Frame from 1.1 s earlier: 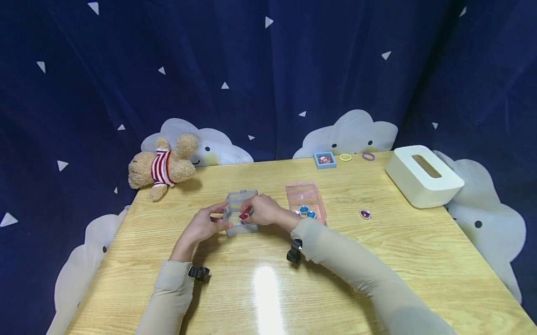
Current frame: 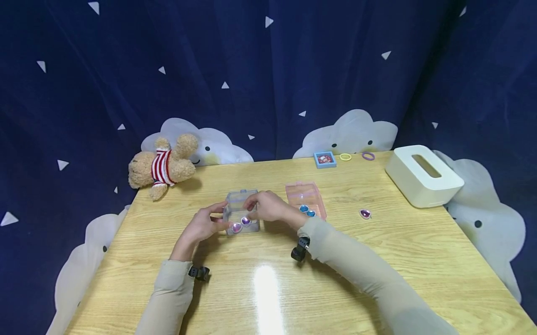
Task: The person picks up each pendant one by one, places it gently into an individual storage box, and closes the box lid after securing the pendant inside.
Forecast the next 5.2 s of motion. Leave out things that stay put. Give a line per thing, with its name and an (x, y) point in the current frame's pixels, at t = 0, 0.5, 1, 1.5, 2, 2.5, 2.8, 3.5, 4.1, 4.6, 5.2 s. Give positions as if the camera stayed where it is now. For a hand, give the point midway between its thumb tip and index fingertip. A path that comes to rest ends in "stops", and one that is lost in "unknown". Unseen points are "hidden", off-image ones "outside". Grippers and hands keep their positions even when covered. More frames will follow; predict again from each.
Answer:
magenta gem pendant: (365, 213) (365, 213) (365, 213) (365, 213) (365, 213) (365, 213) (365, 213) (364, 210) (348, 199) (325, 193) (288, 194)
right hand: (248, 213) (261, 204) (292, 195) (320, 194) (342, 200) (355, 207) (361, 211) (363, 213) (349, 201) (326, 195) (290, 195)

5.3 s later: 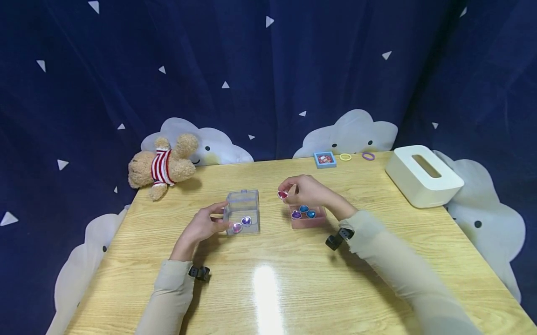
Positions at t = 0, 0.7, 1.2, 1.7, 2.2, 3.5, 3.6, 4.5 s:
magenta gem pendant: (283, 195) (253, 205) (245, 214) (243, 217) (235, 219) stops
right hand: (285, 196) (255, 207) (247, 216) (245, 219) (246, 217) (255, 197) (256, 197) (260, 187)

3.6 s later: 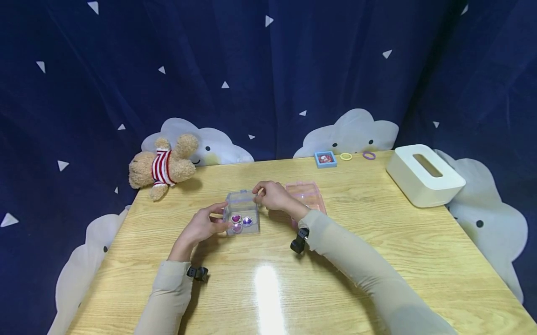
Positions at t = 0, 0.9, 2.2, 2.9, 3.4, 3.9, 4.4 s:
right hand: (256, 197) (260, 187) (255, 195) (255, 200) (255, 202) (254, 202) (260, 198)

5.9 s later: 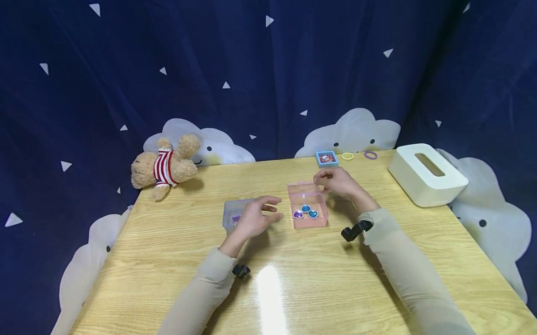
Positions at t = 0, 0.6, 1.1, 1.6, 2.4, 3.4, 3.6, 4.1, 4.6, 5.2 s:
left hand: (284, 208) (296, 210) (298, 211) (298, 211) (298, 210) (298, 211) (298, 211) (296, 211) stops
right hand: (317, 180) (322, 185) (321, 188) (322, 185) (324, 179) (325, 189) (325, 191) (325, 194) stops

